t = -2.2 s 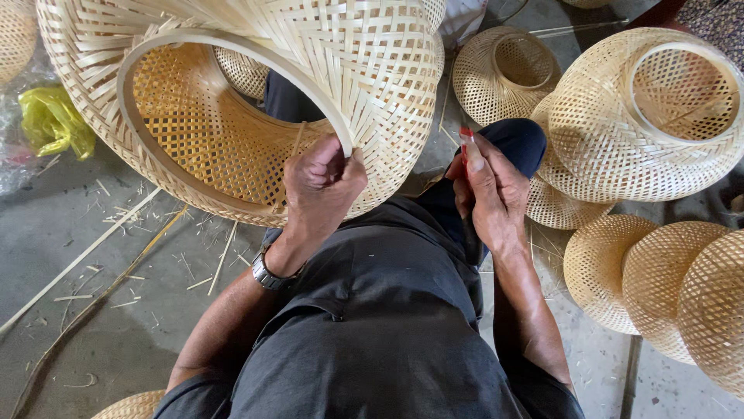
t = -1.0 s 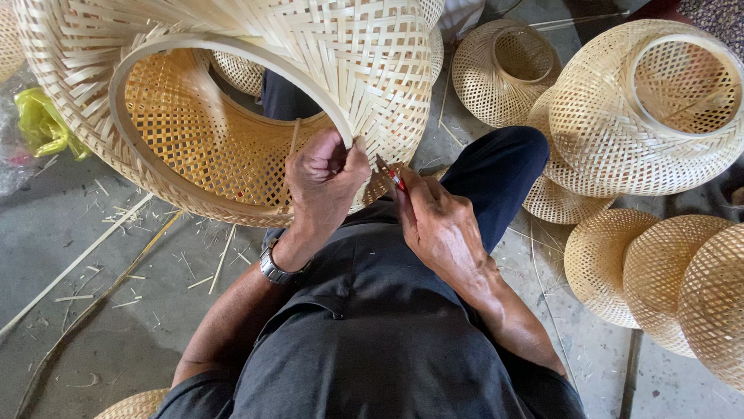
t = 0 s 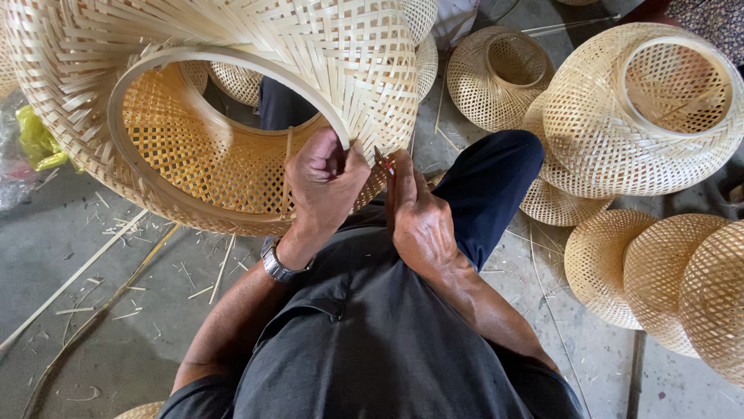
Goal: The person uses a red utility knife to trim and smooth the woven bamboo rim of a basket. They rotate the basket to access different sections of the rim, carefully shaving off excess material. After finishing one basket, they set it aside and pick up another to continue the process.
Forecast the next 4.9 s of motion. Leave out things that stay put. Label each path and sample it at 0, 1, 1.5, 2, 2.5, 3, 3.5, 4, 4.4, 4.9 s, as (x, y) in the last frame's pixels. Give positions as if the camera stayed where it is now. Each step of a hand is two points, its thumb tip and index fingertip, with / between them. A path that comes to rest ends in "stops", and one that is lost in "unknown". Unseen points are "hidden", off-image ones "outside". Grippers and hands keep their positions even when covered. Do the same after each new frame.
woven bamboo basket: (216, 102) (219, 102) (218, 102) (221, 101) (226, 100) (229, 100) (224, 97) (217, 98) (219, 78) (237, 91)
red utility knife: (388, 168) (392, 162) (394, 154) (393, 152) (387, 155) (390, 157) (391, 154) (450, 144) (432, 147) (436, 141)
left hand: (360, 144)/(359, 139) (365, 145)/(365, 138) (364, 145)/(364, 135) (365, 147)/(366, 135) (364, 147)/(366, 131) (366, 153)/(372, 132) (353, 143)/(360, 132) (353, 134)/(348, 142) (361, 147)/(361, 139) (310, 96)/(329, 74)
right hand: (393, 183)/(407, 148) (402, 174)/(402, 136) (409, 182)/(388, 141) (413, 176)/(384, 139) (396, 168)/(377, 141) (398, 183)/(381, 147) (413, 186)/(399, 180) (409, 147)/(442, 100) (383, 166)/(428, 94) (393, 159)/(421, 98)

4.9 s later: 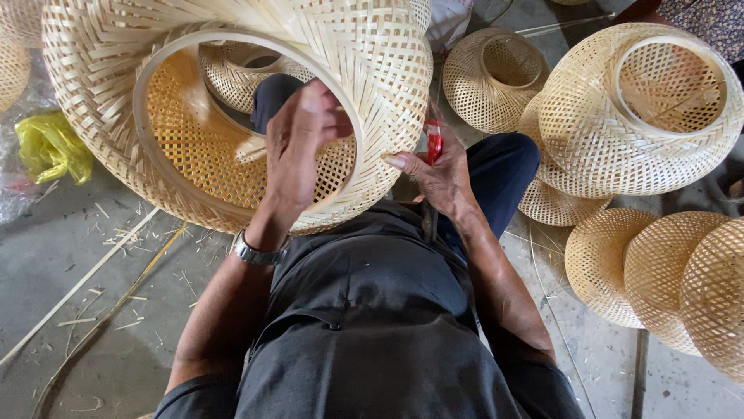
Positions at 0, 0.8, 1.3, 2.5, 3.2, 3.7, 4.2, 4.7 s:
woven bamboo basket: (238, 95) (254, 97) (263, 94) (288, 88) (263, 84) (260, 90) stops
red utility knife: (434, 142) (471, 153) (421, 160) (416, 148) (421, 145) (406, 146) stops
left hand: (310, 99)/(328, 78) (394, 137)/(393, 101) (398, 151)/(396, 101) (380, 131)/(379, 66) (393, 141)/(386, 78) (385, 145)/(378, 85) (385, 150)/(385, 90) (387, 152)/(382, 88)
right hand: (392, 160)/(419, 100) (474, 162)/(474, 136) (425, 178)/(435, 151) (424, 170)/(431, 135) (434, 167)/(436, 136) (415, 171)/(414, 138) (418, 167)/(418, 137) (422, 164)/(417, 138)

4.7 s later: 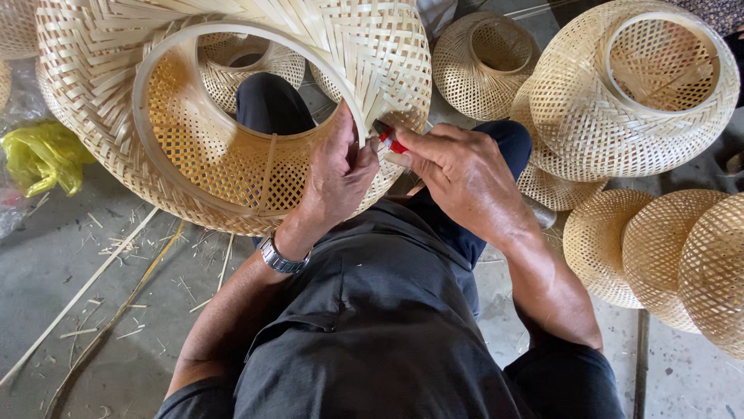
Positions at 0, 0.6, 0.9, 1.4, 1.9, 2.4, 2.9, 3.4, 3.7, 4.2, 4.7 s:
woven bamboo basket: (234, 93) (231, 91) (236, 87) (222, 92) (233, 94) (231, 96) (219, 87) (204, 65) (202, 66) (186, 85) (198, 81)
red utility knife: (393, 142) (389, 143) (387, 146) (473, 144) (437, 142) (433, 149) (424, 147) (403, 155) (403, 155) (393, 137) (408, 144)
left hand: (371, 147)/(359, 81) (365, 142)/(362, 78) (358, 145)/(366, 93) (348, 127)/(351, 118) (358, 138)/(359, 135) (305, 94)/(322, 80) (280, 76)/(293, 65) (299, 105)/(298, 103) (300, 107)/(296, 97) (298, 100)/(302, 88) (275, 93)/(281, 76)
right hand: (405, 158)/(398, 131) (406, 156)/(401, 127) (415, 174)/(394, 132) (441, 144)/(460, 110) (391, 165)/(431, 82) (392, 163)/(430, 91) (426, 161)/(429, 149) (391, 171)/(422, 102) (389, 170)/(419, 101) (385, 145)/(401, 94) (397, 156)/(423, 99)

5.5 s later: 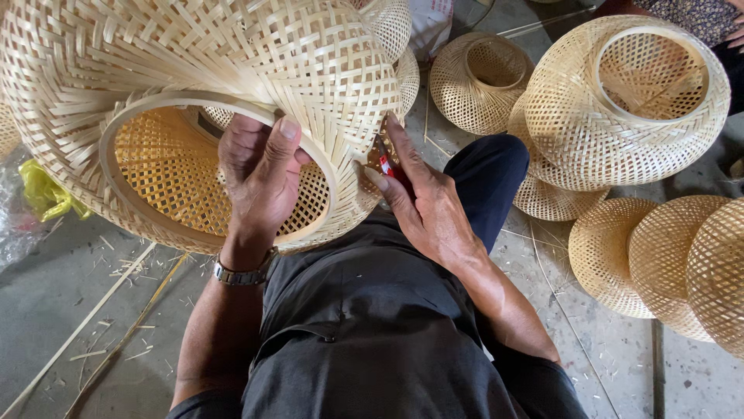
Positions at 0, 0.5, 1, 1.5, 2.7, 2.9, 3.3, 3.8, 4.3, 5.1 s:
woven bamboo basket: (200, 112) (191, 114) (188, 123) (188, 118) (200, 92) (191, 86) (187, 82) (178, 86) (179, 88) (200, 85)
red utility knife: (387, 166) (385, 166) hidden hidden (385, 168) (385, 166) (385, 164) (382, 155) (381, 156) (441, 137)
left hand: (283, 127)/(288, 125) (288, 130)/(289, 117) (298, 128)/(306, 114) (303, 119)/(305, 105) (240, 118)/(240, 90) (242, 123)/(245, 100) (247, 131)/(251, 105) (276, 140)/(275, 137) (257, 130)/(259, 113) (189, 93)/(190, 59)
right hand: (374, 181)/(393, 116) (374, 177)/(395, 117) (381, 164)/(390, 115) (389, 155)/(394, 105) (377, 184)/(402, 119) (378, 181)/(401, 116) (379, 176)/(401, 111) (372, 168)/(386, 115) (376, 161)/(385, 118) (434, 141)/(449, 108)

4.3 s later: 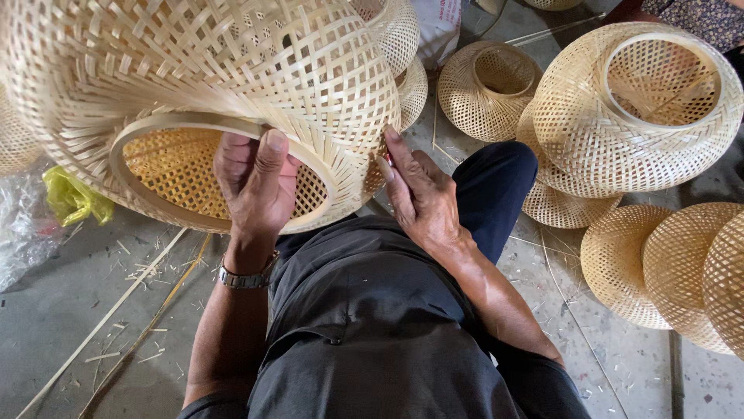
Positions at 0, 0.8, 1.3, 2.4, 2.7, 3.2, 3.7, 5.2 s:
woven bamboo basket: (200, 100) (220, 97) (226, 108) (263, 123) (261, 125) (233, 121) (238, 117) (247, 120)
red utility knife: (389, 163) (448, 145) (444, 158) (450, 136) (444, 153) (438, 156) (435, 150) (431, 164)
left hand: (271, 139)/(273, 122) (209, 105)/(211, 73) (261, 112)/(273, 101) (216, 116)/(249, 89) (275, 88)/(282, 68) (303, 100)/(307, 75) (331, 122)/(335, 97) (269, 106)/(270, 108)
right hand: (385, 168)/(394, 127) (442, 148)/(456, 116) (405, 160)/(422, 123) (405, 160)/(428, 89) (403, 166)/(430, 107) (406, 159)/(419, 122) (393, 163)/(418, 107) (389, 170)/(424, 110)

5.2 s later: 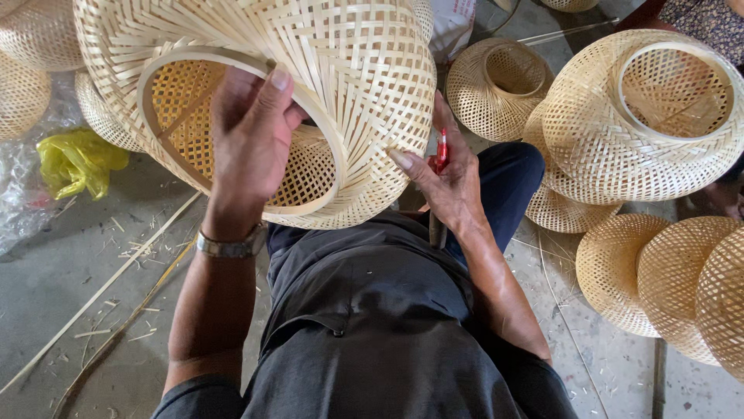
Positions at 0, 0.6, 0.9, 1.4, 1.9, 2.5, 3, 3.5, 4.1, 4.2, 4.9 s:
red utility knife: (442, 154) (441, 165) (438, 178) (417, 186) (406, 189) (403, 190) (412, 189) (405, 191) (417, 185) (424, 181) (390, 176)
left hand: (282, 78)/(282, 81) (365, 149)/(348, 122) (362, 147)/(342, 113) (371, 153)/(351, 119) (371, 153)/(345, 117) (372, 154)/(344, 116) (372, 159)/(347, 118) (377, 162)/(354, 122) (373, 157)/(349, 120) (381, 156)/(355, 121) (373, 150)/(347, 119)
right hand: (399, 157)/(438, 97) (401, 156)/(436, 110) (401, 162)/(430, 132) (408, 162)/(419, 139) (411, 168)/(415, 142) (407, 168)/(413, 144) (409, 165)/(417, 141) (407, 166)/(419, 150) (406, 175)/(421, 138) (410, 194)/(402, 174) (390, 192)/(399, 155)

